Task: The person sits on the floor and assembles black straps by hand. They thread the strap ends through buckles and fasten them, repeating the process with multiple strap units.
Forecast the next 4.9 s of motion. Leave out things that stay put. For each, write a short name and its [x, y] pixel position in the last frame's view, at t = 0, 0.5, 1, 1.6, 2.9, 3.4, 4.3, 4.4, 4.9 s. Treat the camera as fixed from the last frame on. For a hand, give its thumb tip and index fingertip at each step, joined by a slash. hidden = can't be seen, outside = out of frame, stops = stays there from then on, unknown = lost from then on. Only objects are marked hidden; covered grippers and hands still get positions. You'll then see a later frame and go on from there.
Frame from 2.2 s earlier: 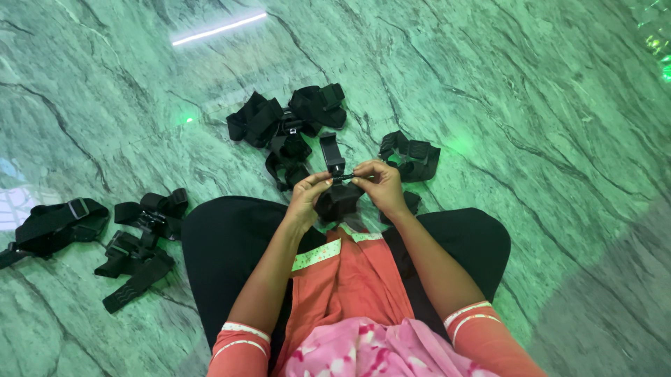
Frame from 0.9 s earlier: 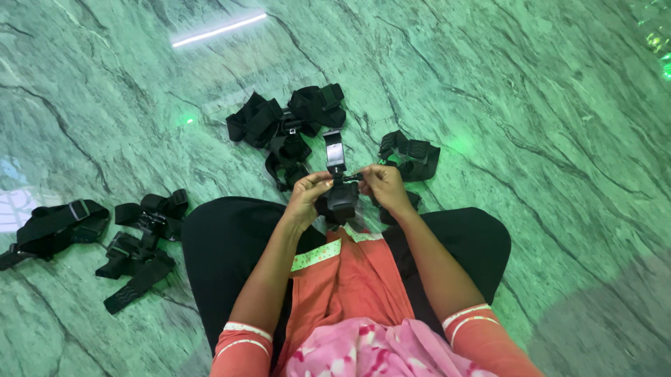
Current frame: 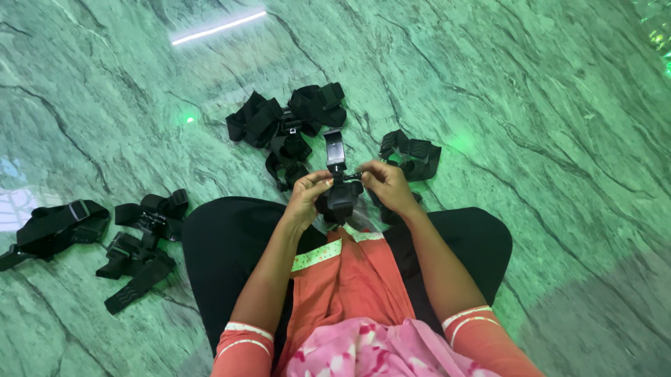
left hand: [329, 182]/[332, 175] [329, 183]/[331, 175] [327, 182]/[331, 174] [328, 183]/[331, 175] [332, 185]/[329, 174] [307, 168]/[330, 167] [320, 174]/[331, 171] [320, 173]/[327, 165] [333, 179]/[337, 169]
right hand: [362, 176]/[358, 172] [359, 179]/[359, 172] [362, 183]/[359, 169] [362, 176]/[360, 171] [351, 181]/[353, 169] [350, 181]/[351, 172] [343, 182]/[349, 180] [345, 181]/[349, 179] [348, 179]/[351, 181]

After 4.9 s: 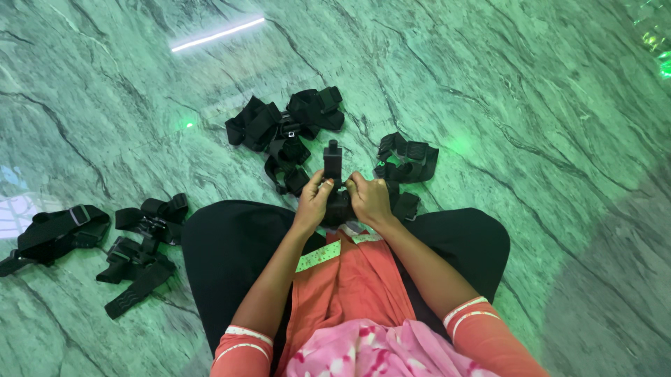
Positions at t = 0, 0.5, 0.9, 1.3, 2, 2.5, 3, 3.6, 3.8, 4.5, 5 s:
black head strap with phone clamp: [335, 196] [337, 197] [319, 195] [315, 192] [314, 186] [316, 169] [149, 199] [97, 218] stops
black head strap with mount plate: [285, 170] [285, 170] [285, 170] [285, 170] [285, 170] [285, 170] [285, 170] [285, 170] [281, 168] [335, 177] [338, 180]
left hand: [331, 181]/[335, 171] [330, 182]/[334, 173] [292, 166]/[308, 165] [282, 165]/[288, 161] [282, 165]/[294, 160] [282, 155]/[278, 148] [105, 233]/[111, 201] [296, 163]/[284, 149] [310, 174]/[292, 158] [325, 183]/[312, 148] [329, 185]/[312, 153]
right hand: [346, 181]/[349, 184] [347, 183]/[348, 191] [337, 209]/[333, 192] [362, 186]/[360, 171] [349, 220]/[342, 197] [371, 168]/[371, 160] [364, 187]/[370, 174] [352, 205]/[359, 191] [351, 208]/[359, 194] [339, 200]/[337, 186] [364, 182]/[354, 175]

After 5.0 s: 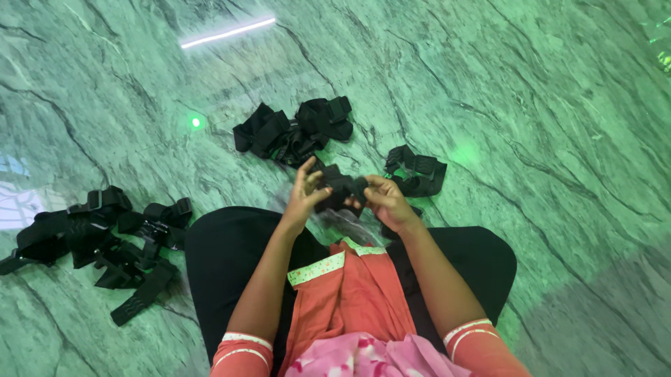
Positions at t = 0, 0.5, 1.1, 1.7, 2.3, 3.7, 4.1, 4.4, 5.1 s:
black head strap with mount plate: [340, 190] [355, 187] [362, 204] [320, 190] [339, 196] [349, 205] [337, 198] [338, 200] [334, 181]
left hand: [330, 193]/[315, 159] [338, 204]/[327, 162] [344, 202]/[351, 199] [309, 184]/[322, 164] [300, 173]/[308, 173] [340, 206]/[338, 201] [332, 189]/[331, 183] [335, 196]/[332, 189] [337, 197]/[331, 186]
right hand: [366, 192]/[356, 184] [394, 174]/[384, 162] [380, 191]/[371, 169] [342, 224]/[339, 202] [373, 186]/[378, 189] [356, 196]/[354, 181] [351, 196]/[348, 166] [343, 198]/[345, 170] [344, 196]/[345, 181]

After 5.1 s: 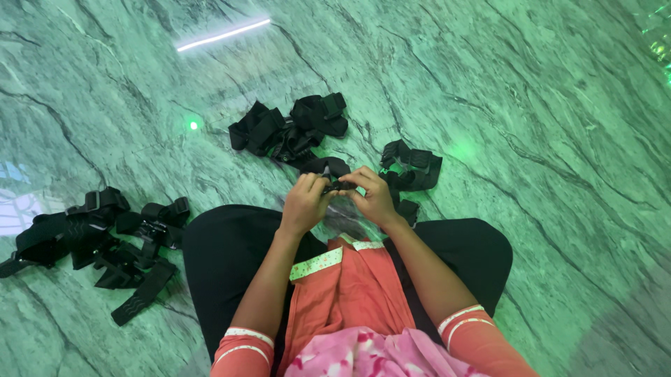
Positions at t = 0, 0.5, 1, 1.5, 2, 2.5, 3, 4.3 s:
black head strap with mount plate: [329, 177] [324, 183] [327, 201] [331, 194] stops
left hand: [334, 194]/[328, 183] [325, 181]/[320, 190] [332, 189]/[337, 185] [334, 191]/[332, 175] [332, 189]/[330, 176] stops
right hand: [341, 193]/[342, 178] [345, 194]/[339, 181] [345, 200]/[338, 187] [343, 186]/[347, 176] [347, 180]/[352, 174] [352, 173]/[351, 183] [354, 174]/[348, 192] [348, 181]/[350, 176]

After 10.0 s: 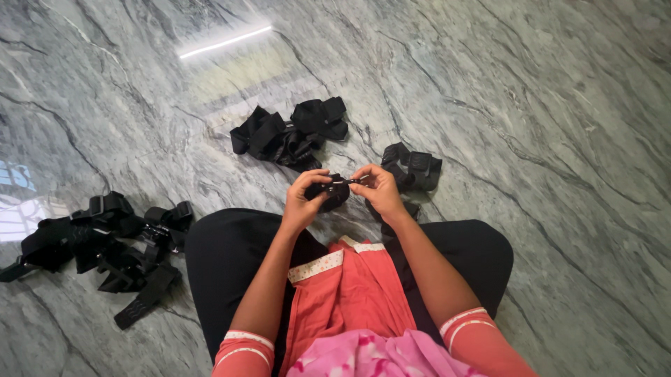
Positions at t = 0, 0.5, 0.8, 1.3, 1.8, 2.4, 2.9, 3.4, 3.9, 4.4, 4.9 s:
black head strap with mount plate: [329, 192] [329, 192] [333, 194] [332, 193] [332, 191] [330, 193] [330, 193] [329, 194] [315, 186] [332, 199] [326, 230]
black thumbscrew: [356, 180] [361, 175] [366, 192] hidden hidden hidden hidden hidden hidden hidden hidden
small black mount adapter: [335, 180] [329, 182] [332, 184] [337, 184] [342, 184] [342, 189] [340, 190] [345, 195] [355, 177] [357, 178] [343, 181]
left hand: [326, 195]/[328, 182] [324, 191]/[317, 178] [325, 193]/[323, 183] [326, 193]/[324, 179] [329, 186]/[326, 177] [323, 182]/[324, 184] [321, 180]/[322, 182] [318, 180]/[316, 181] [296, 173]/[299, 174] [322, 200]/[321, 187] [315, 223]/[313, 209]
right hand: [352, 187]/[356, 178] [367, 169]/[360, 167] [366, 168]/[362, 183] [341, 192]/[340, 198] [341, 196]/[342, 193] [337, 200]/[338, 192] [336, 199]/[337, 189] [334, 199]/[339, 195] [352, 184]/[352, 181] [357, 182]/[358, 177] [344, 182]/[346, 178]

